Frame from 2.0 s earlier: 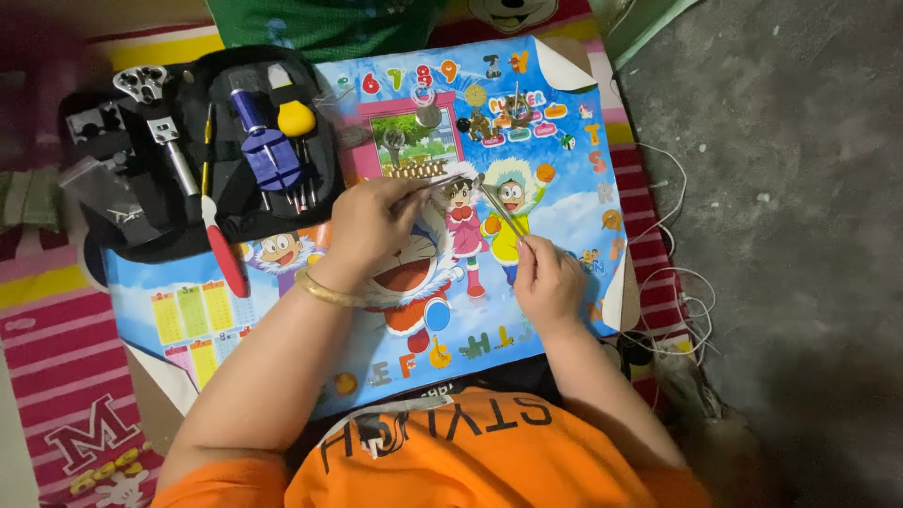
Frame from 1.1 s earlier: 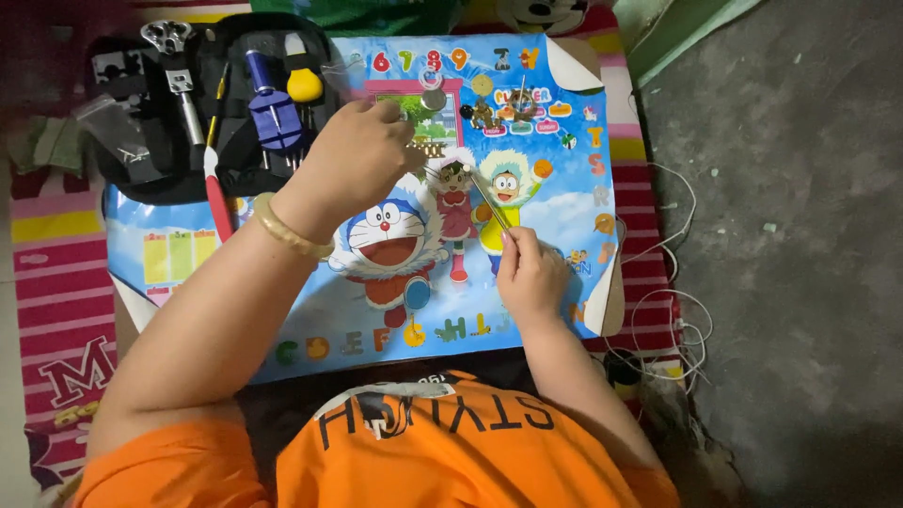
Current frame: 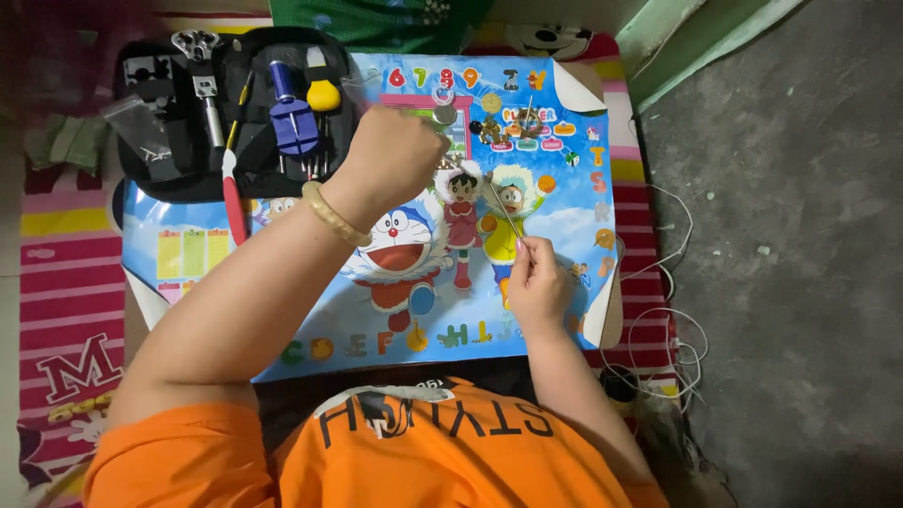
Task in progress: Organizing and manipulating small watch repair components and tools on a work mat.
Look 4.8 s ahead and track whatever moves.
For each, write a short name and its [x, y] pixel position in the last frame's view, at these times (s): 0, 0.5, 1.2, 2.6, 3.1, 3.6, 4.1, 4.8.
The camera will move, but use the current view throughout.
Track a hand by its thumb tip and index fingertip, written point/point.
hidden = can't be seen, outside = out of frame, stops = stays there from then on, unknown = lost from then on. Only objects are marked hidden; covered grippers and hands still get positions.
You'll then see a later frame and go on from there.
small watchmaker's hammer: [506, 212] [506, 213] [507, 211] [519, 220] [539, 204] stops
left hand: [413, 150]/[410, 161] [411, 154]/[410, 163] [420, 188]/[424, 177] [403, 163]/[408, 157] [387, 122]/[392, 121] [452, 122]/[471, 129] [460, 151]/[466, 156] [452, 171]/[454, 175]
right hand: [524, 245]/[520, 251] [523, 243]/[519, 249] [524, 242]/[521, 250] [528, 242]/[524, 248] [547, 241]/[534, 249] [555, 242]/[541, 247] stops

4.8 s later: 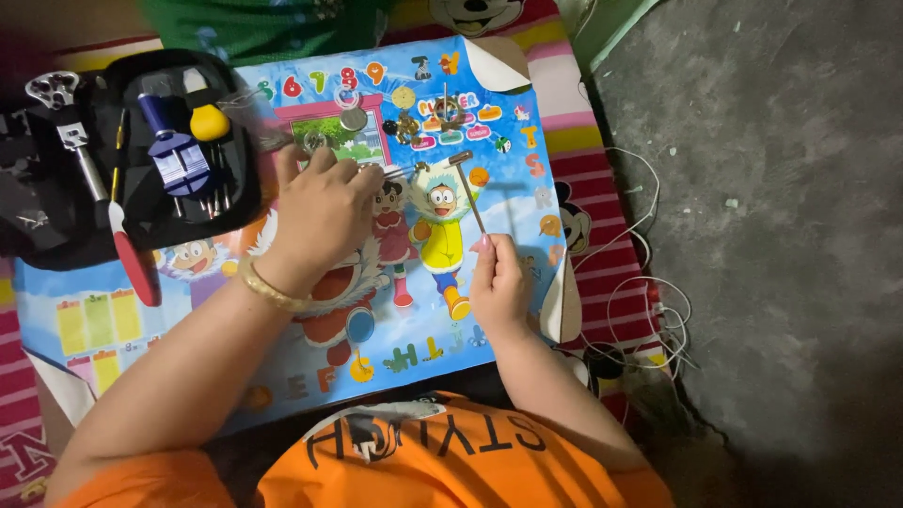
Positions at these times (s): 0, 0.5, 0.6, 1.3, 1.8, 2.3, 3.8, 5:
small watchmaker's hammer: [473, 202] [475, 203] [479, 203] [474, 201] [472, 203] [464, 201] [462, 211] [446, 196]
metal tweezers: [394, 172] [396, 198] [401, 198] [392, 182] [386, 171] [375, 159] [365, 162] [362, 157]
tiny metal watch part: [420, 167] [411, 182] [416, 181] [417, 183] [417, 184] [402, 164] [394, 170] [390, 165]
left hand: [367, 184]/[371, 186] [380, 211]/[377, 209] [382, 214]/[381, 214] [377, 189]/[372, 193] [378, 169]/[375, 167] [355, 160]/[352, 156] [355, 169]/[353, 166] [352, 159]/[348, 159]
right hand: [490, 241]/[475, 254] [491, 241]/[475, 249] [492, 240]/[476, 250] [490, 241]/[475, 251] [488, 241]/[474, 251] [478, 237]/[471, 247] [469, 246]/[477, 207] [467, 226]/[463, 220]

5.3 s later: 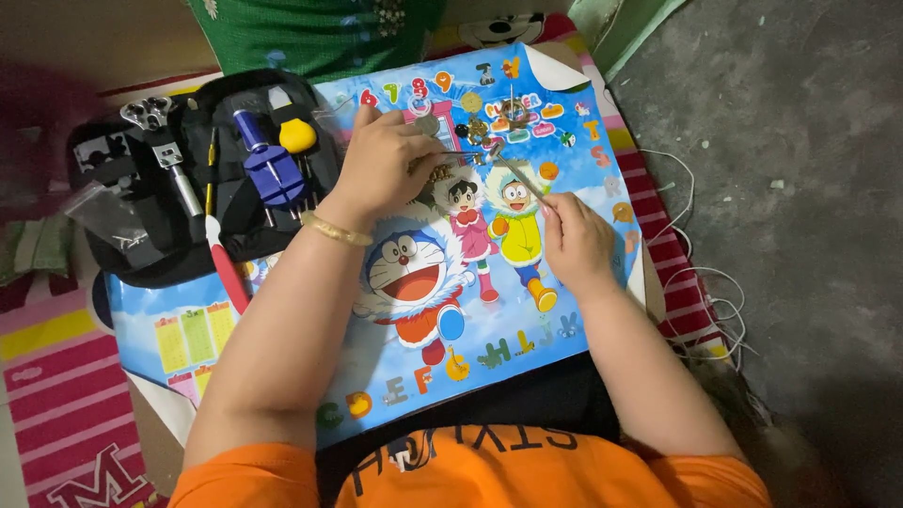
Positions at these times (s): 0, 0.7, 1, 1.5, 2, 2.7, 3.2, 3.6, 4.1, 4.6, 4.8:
right hand: [549, 208]/[546, 204] [545, 213]/[543, 209] [541, 215]/[541, 211] [556, 206]/[553, 206] [554, 207]/[553, 207] [545, 211]/[542, 201] [543, 213]/[537, 198] [541, 212]/[538, 198] [542, 215]/[533, 197] stops

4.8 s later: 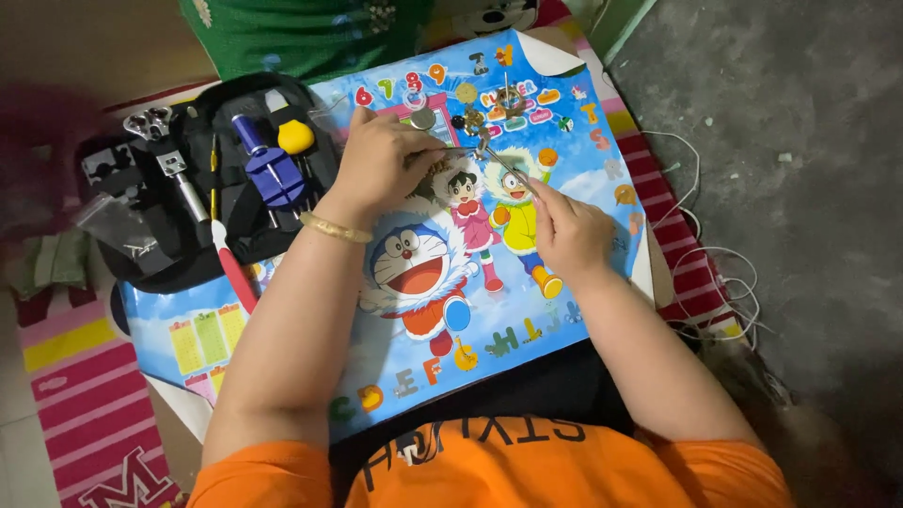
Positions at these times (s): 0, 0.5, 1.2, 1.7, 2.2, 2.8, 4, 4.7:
right hand: [539, 201]/[531, 183] [534, 202]/[530, 186] [531, 202]/[526, 191] [535, 197]/[536, 194] [536, 196]/[542, 199] [536, 198]/[541, 204] [535, 199]/[544, 205] [539, 200]/[550, 206]

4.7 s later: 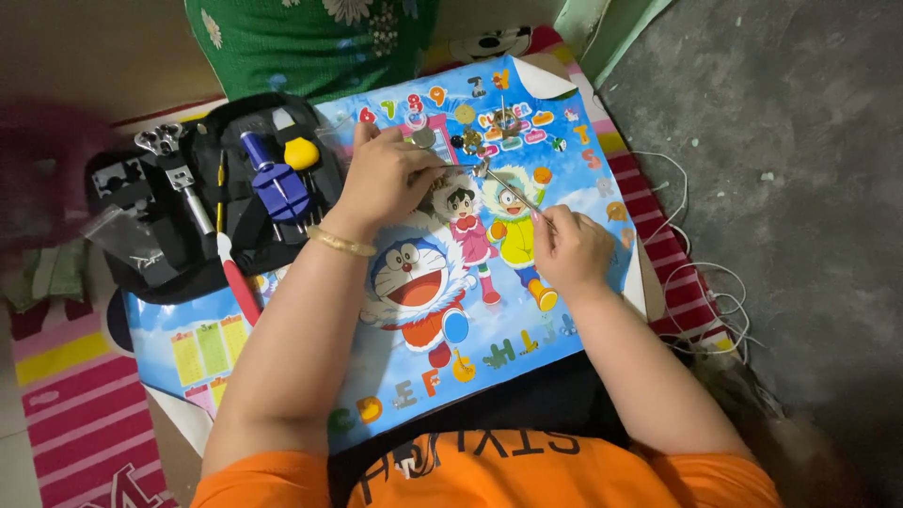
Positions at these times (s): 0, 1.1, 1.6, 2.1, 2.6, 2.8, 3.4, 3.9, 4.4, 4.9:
small watchmaker's hammer: [516, 193] [517, 194] [517, 193] [519, 189] [519, 188] [516, 189] [503, 195] [507, 192] [526, 182] [538, 183]
metal tweezers: [450, 167] [446, 165] [431, 158] [431, 163] [428, 165] [428, 166] [432, 170] [430, 163] hidden hidden
tiny metal watch part: [478, 171] [474, 170] [454, 165] hidden hidden hidden hidden hidden hidden hidden
left hand: [439, 172]/[438, 169] [430, 171]/[431, 171] [419, 163]/[415, 162] [419, 170]/[417, 166] [416, 171]/[416, 164] [416, 171]/[418, 165] [420, 173]/[419, 166] [417, 166]/[420, 158] [422, 154]/[424, 148] [433, 170]/[434, 165]
right hand: [534, 216]/[545, 222] [536, 214]/[545, 222] [536, 211]/[545, 221] [538, 211]/[546, 222] [539, 209]/[547, 219] [536, 210]/[544, 220] [525, 215]/[532, 218] [526, 213]/[534, 219] [538, 206]/[550, 212] [550, 202]/[562, 220]

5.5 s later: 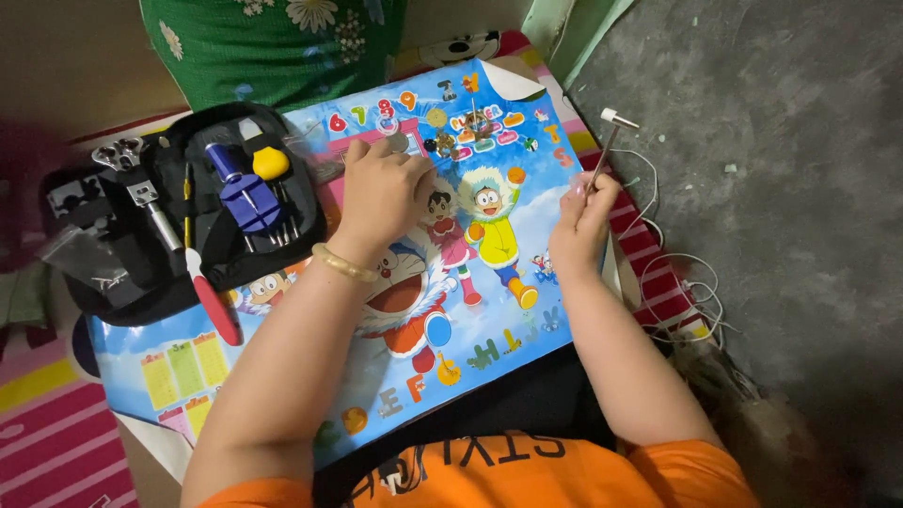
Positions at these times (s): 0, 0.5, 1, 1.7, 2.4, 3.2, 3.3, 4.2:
small watchmaker's hammer: [602, 155] [567, 160] [542, 171] [521, 179] [525, 179] [534, 169] stops
left hand: [427, 173]/[426, 170] [428, 164]/[424, 164] [429, 162]/[426, 162] [427, 163]/[424, 165] [428, 161]/[428, 165] [420, 152]/[416, 155] [426, 157]/[421, 160] [436, 162]/[430, 163]
right hand: [579, 190]/[582, 179] [564, 188]/[559, 180] [550, 190]/[539, 180] stops

